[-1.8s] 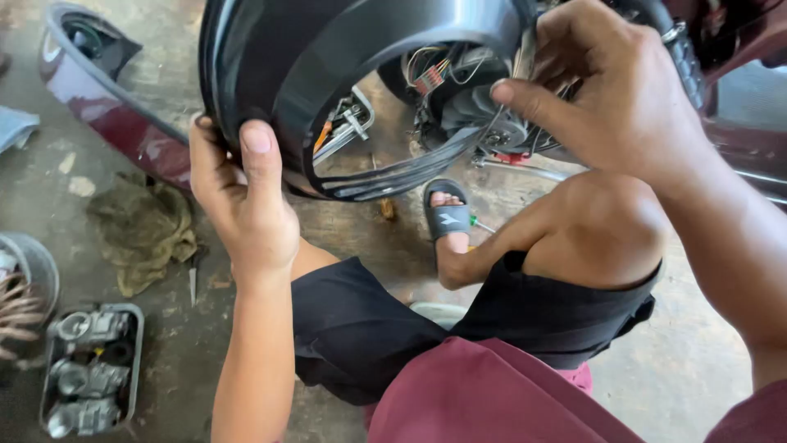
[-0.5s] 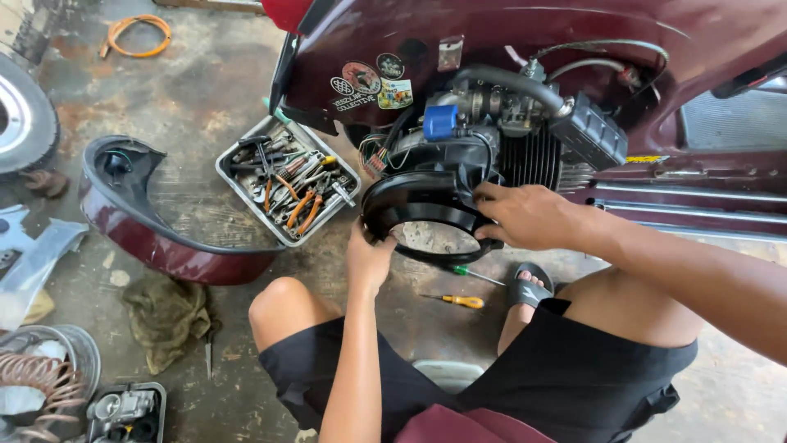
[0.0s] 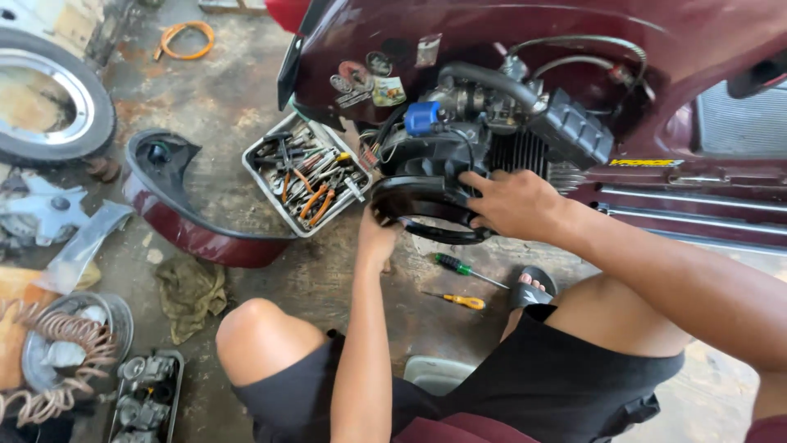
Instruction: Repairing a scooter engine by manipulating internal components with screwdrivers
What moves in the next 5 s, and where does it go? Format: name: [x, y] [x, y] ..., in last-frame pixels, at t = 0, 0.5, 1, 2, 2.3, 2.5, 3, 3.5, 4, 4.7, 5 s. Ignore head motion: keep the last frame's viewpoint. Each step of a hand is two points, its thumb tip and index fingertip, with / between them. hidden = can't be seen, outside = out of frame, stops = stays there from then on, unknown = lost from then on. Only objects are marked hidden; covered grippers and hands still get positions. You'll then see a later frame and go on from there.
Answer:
black round engine fan cover: [430, 208] [439, 193] [438, 186] [435, 177] [435, 178] [436, 178] [436, 177] [435, 178] [434, 178] [425, 184] [418, 177]
left hand: [404, 223]/[377, 201] [410, 208]/[382, 188] [408, 204]/[381, 184] [407, 191]/[372, 178] [410, 195]/[375, 178] [412, 193]/[381, 179] [413, 192]/[382, 176] [410, 189]/[382, 177] [415, 193]/[385, 177] [331, 205]/[347, 203] [366, 239]/[365, 240]
right hand: [477, 223]/[481, 204] [484, 216]/[495, 191] [490, 196]/[506, 183] [488, 176]/[503, 176] [492, 176]/[506, 177] [490, 176]/[504, 176] [489, 172]/[502, 174] [469, 175]/[492, 179] [454, 189]/[451, 177] [447, 184]/[450, 179] [422, 179]/[424, 178]

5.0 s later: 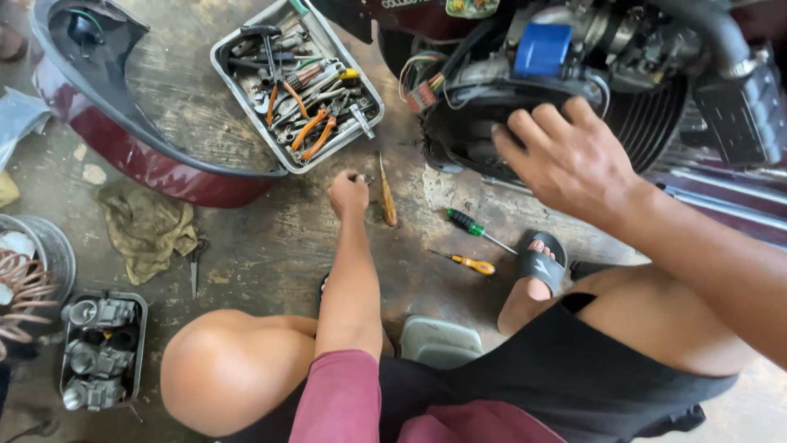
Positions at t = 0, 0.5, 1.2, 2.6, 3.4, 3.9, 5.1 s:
black round engine fan cover: [498, 133] [491, 115] [502, 146] [486, 144] stops
small metal screw: hidden [368, 177] [380, 148] [408, 117] stops
left hand: [360, 177]/[358, 177] [363, 175]/[361, 177] [391, 149]/[382, 133] [419, 119]/[407, 100] [409, 118]/[407, 112] [415, 124]/[403, 109] [414, 121]/[412, 108]

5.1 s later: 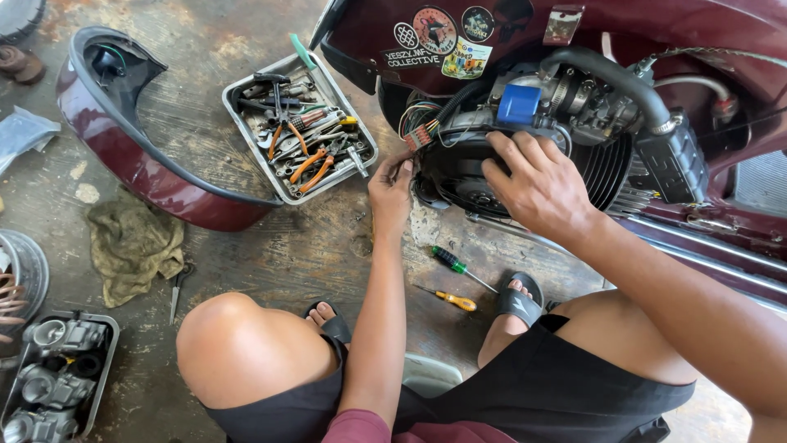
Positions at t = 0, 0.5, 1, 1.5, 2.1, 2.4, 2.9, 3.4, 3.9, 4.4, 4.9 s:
small metal screw: hidden hidden hidden hidden [352, 232] [357, 227] [355, 216] [400, 180] [438, 198] [419, 177] [408, 165]
left hand: [410, 163]/[409, 152] [411, 164]/[410, 155] [411, 162]/[407, 152] [340, 218]/[341, 213] [352, 236]/[351, 233] [358, 231]/[355, 224] [358, 217]/[355, 211] [398, 184]/[388, 179] [439, 198]/[434, 191] [413, 184]/[417, 177] [411, 171]/[404, 164]

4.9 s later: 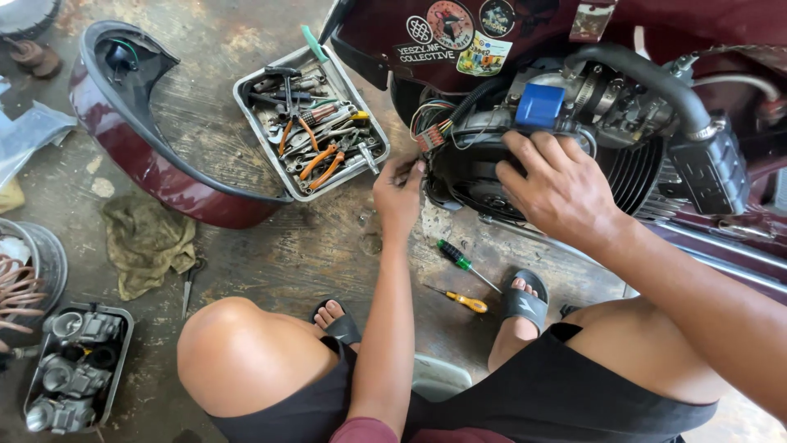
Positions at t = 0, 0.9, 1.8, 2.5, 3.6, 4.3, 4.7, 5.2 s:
left hand: [423, 166]/[416, 159] [431, 161]/[421, 154] [435, 162]/[424, 156] [436, 158]/[425, 152] [434, 160]/[424, 155] [428, 158]/[424, 157] stops

